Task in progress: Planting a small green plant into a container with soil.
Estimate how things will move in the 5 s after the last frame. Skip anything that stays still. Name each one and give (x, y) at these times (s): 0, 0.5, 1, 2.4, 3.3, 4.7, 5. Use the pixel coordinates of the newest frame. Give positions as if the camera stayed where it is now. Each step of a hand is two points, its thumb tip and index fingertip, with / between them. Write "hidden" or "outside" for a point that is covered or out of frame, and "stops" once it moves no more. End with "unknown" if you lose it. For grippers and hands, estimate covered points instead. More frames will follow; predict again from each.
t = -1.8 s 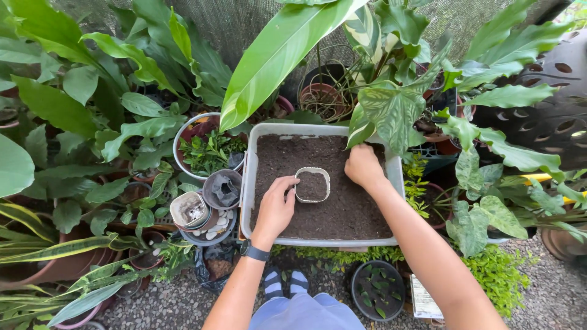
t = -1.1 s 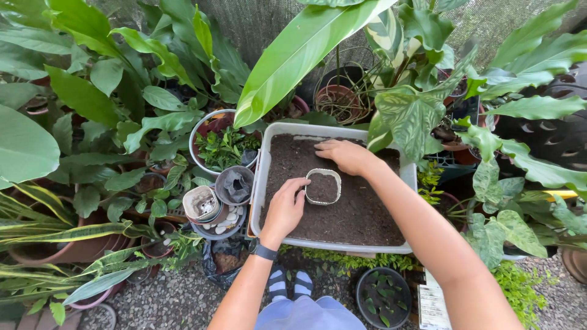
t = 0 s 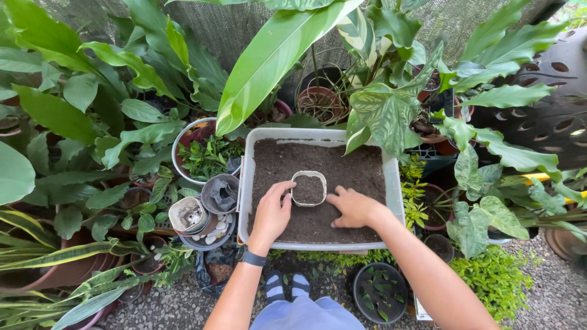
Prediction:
left hand: (289, 194)/(294, 183) (289, 194)/(293, 183) (288, 195)/(292, 185) (289, 195)/(293, 185) (291, 193)/(293, 183) (302, 204)/(294, 188) (299, 200)/(296, 192)
right hand: (335, 226)/(326, 198) (319, 193)/(315, 182) (313, 182)/(301, 168) (312, 187)/(321, 182) (338, 235)/(332, 215) (311, 180)/(308, 170) (309, 182)/(305, 172)

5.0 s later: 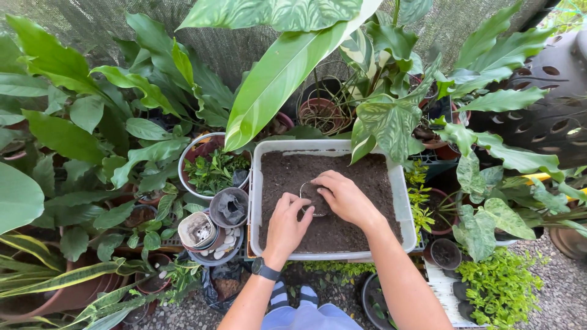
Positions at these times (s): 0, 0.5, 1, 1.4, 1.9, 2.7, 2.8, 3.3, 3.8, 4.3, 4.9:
left hand: (311, 210)/(308, 203) (298, 204)/(295, 201) (300, 202)/(296, 206) (295, 199)/(293, 196) (313, 214)/(314, 201) (306, 208)/(302, 204) (302, 204)/(298, 204) (298, 201)/(293, 203) (302, 207)/(296, 205) (301, 206)/(296, 205) (297, 206)/(295, 202)
right hand: (321, 192)/(315, 183) (314, 215)/(307, 191) (318, 194)/(315, 183) (316, 193)/(316, 180) (325, 197)/(323, 189) (348, 252)/(343, 235) (346, 250)/(339, 241) (321, 202)/(311, 190) (325, 211)/(306, 194) (318, 206)/(308, 194) (330, 191)/(326, 181)

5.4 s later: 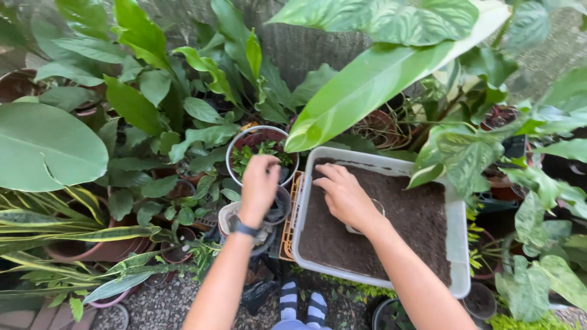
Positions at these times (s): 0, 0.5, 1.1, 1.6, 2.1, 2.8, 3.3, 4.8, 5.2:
small leafy green plant: (248, 159) (248, 159) (255, 157) (245, 159) (324, 187) (372, 190) (367, 199) (358, 196) (349, 195)
left hand: (276, 166)/(275, 161) (250, 160)/(255, 157) (243, 132)/(240, 129) (237, 118)/(234, 113) (302, 146)/(302, 118) (370, 227)/(367, 212) (363, 233)/(360, 216) (359, 226)/(351, 208) (358, 225)/(353, 209)
right hand: (328, 195)/(317, 182) (285, 186)/(282, 182) (288, 184)/(283, 178) (278, 179)/(283, 147) (346, 216)/(346, 203) (381, 241)/(379, 224) (370, 240)/(371, 229) (364, 249)/(370, 238) (375, 238)/(374, 234)

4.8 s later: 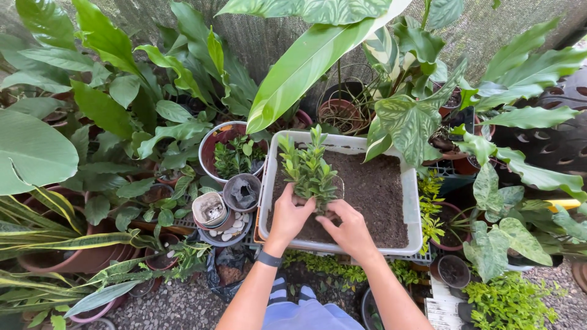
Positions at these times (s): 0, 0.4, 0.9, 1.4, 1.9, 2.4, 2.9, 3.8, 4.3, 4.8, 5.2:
small leafy green plant: (309, 170) (303, 171) (306, 166) (306, 159) (307, 179) (307, 180) (309, 180) (322, 159) (355, 157) (370, 158) (366, 174)
left hand: (314, 198)/(306, 184) (313, 198)/(309, 185) (319, 191)/(314, 181) (310, 186)/(301, 174) (312, 203)/(305, 192) (312, 205)/(307, 194) (313, 206)/(309, 197) (319, 190)/(313, 166) (340, 186)/(332, 160) (327, 198)/(329, 159) (357, 209)/(346, 169)
right hand: (320, 219)/(325, 209) (333, 211)/(331, 207) (331, 208)/(328, 202) (324, 286)/(311, 276) (327, 225)/(331, 220) (331, 224)/(334, 223) (331, 224)/(336, 225) (336, 260)/(341, 254) (350, 193)/(348, 180) (352, 195)/(349, 184) (357, 197)/(352, 189)

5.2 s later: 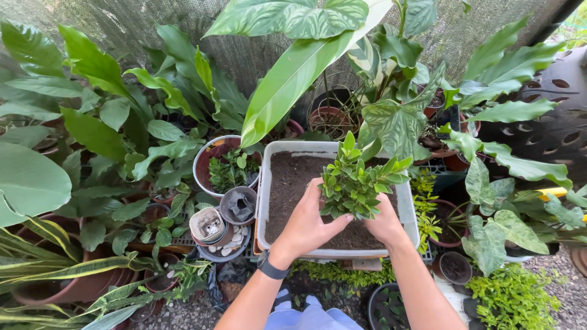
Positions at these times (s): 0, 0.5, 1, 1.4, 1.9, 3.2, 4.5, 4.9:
small leafy green plant: (357, 181) (344, 159) (339, 154) (331, 162) (330, 169) (330, 178) (325, 186) (327, 186)
left hand: (350, 217)/(336, 178) (333, 194)/(318, 161) (325, 173)/(320, 158) (317, 177)/(309, 167) (316, 187)/(311, 172) (313, 210)/(311, 187) (306, 211)/(307, 195) (308, 208)/(309, 198)
right hand: (351, 203)/(345, 196) (335, 209)/(337, 176) (332, 175)/(335, 165) (327, 183)/(327, 173) (328, 189)/(327, 177) (332, 203)/(327, 188) (328, 200)/(325, 190) (332, 201)/(327, 193)

